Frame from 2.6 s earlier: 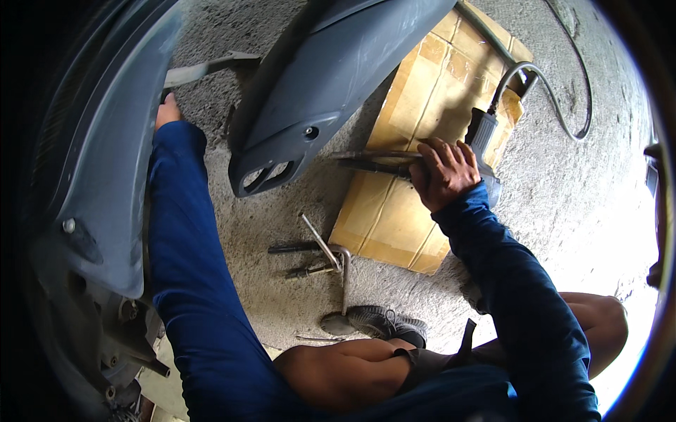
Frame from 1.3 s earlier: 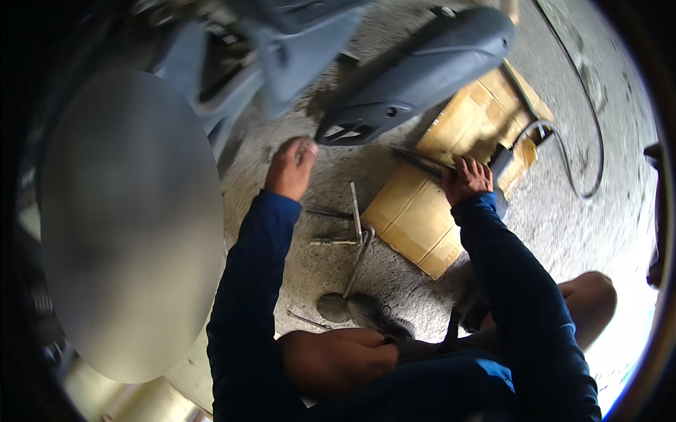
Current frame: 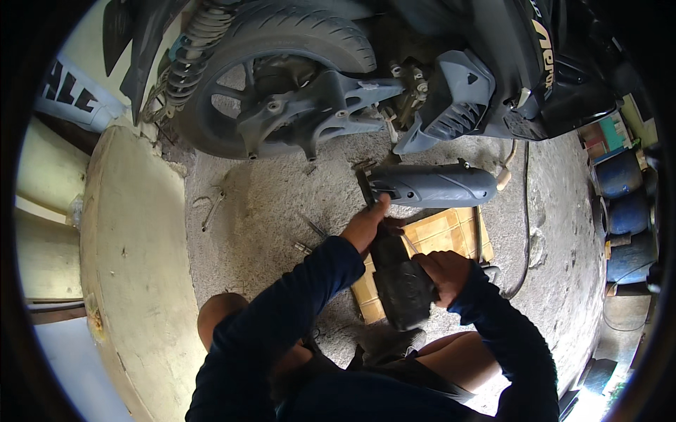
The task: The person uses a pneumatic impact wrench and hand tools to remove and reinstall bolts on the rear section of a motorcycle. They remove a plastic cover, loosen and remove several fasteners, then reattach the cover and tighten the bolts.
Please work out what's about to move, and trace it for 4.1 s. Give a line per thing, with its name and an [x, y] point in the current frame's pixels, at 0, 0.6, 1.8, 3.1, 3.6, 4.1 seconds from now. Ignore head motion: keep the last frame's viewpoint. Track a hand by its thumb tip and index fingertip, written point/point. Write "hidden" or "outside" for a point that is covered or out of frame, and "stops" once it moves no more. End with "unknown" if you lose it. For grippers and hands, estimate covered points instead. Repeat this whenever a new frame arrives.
black pneumatic impact wrench: [401, 283] [395, 317] [422, 302] [398, 287] [381, 275] [394, 226]
long dark socket extension: [365, 189] [310, 208] [381, 220] stops
left hand: [382, 197]/[388, 214] [306, 211]/[309, 216] [261, 340]/[243, 319] [243, 346]/[232, 339] [259, 299]/[253, 291] [209, 271]/[205, 248]
right hand: [426, 287]/[417, 263] [424, 314]/[413, 294] [447, 304]/[439, 294] [420, 290]/[417, 281] [403, 291]/[394, 275] [376, 261]/[373, 227]

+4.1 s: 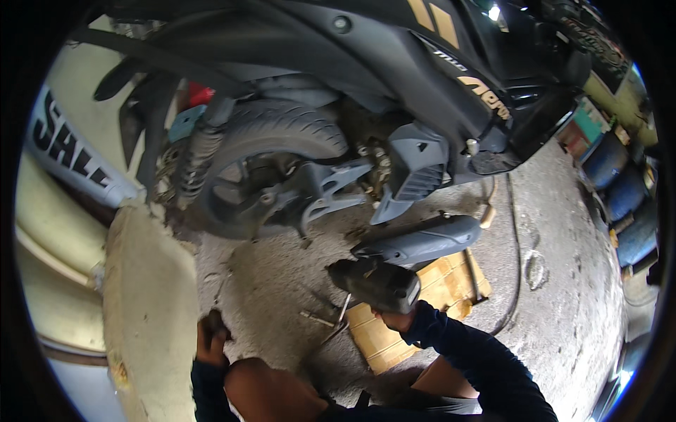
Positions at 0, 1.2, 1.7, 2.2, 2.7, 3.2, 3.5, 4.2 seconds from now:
black pneumatic impact wrench: [380, 285] [391, 340] [389, 344] [382, 350] [391, 357] [379, 326] [368, 310] [353, 327]
short black impact socket: [215, 321] [309, 310] [314, 312] [319, 317] [309, 316] [312, 279] [312, 244] [312, 262]
left hand: [226, 335]/[220, 317] [302, 308]/[305, 300] [309, 317]/[308, 307] [319, 322]/[321, 310] [309, 313]/[309, 302] [312, 273]/[311, 250] [311, 260]/[320, 253] [313, 274]/[330, 280]
right hand: [369, 317]/[362, 288] [378, 344]/[365, 338] [391, 329]/[377, 320] [399, 321]/[384, 315] [381, 362]/[367, 343] [385, 328]/[365, 319] [382, 299]/[363, 303] [358, 341]/[344, 316]

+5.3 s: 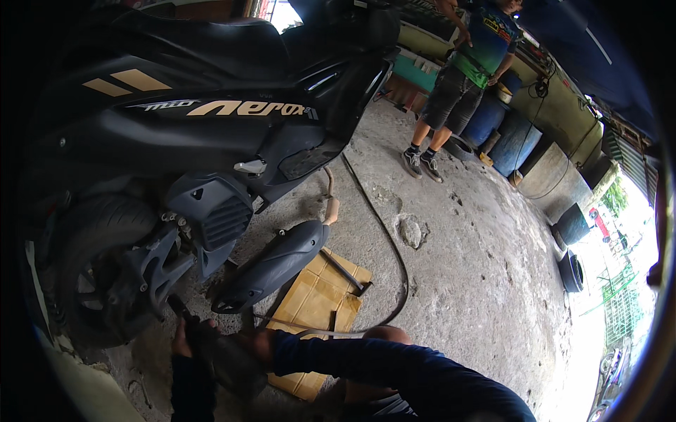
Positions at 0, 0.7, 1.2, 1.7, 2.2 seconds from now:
black pneumatic impact wrench: [227, 359] [227, 378] [225, 378] [232, 379] [200, 361]
short black impact socket: [176, 304] [172, 327] [173, 330] [175, 328] [151, 319]
left hand: [178, 315]/[198, 320] [173, 338]/[193, 342] [173, 340]/[192, 342] [178, 340]/[193, 340] [155, 326]/[168, 328]
right hand: [245, 359]/[234, 342] [243, 387]/[221, 362] [247, 390]/[222, 363] [242, 390]/[226, 371] [220, 365]/[196, 347]

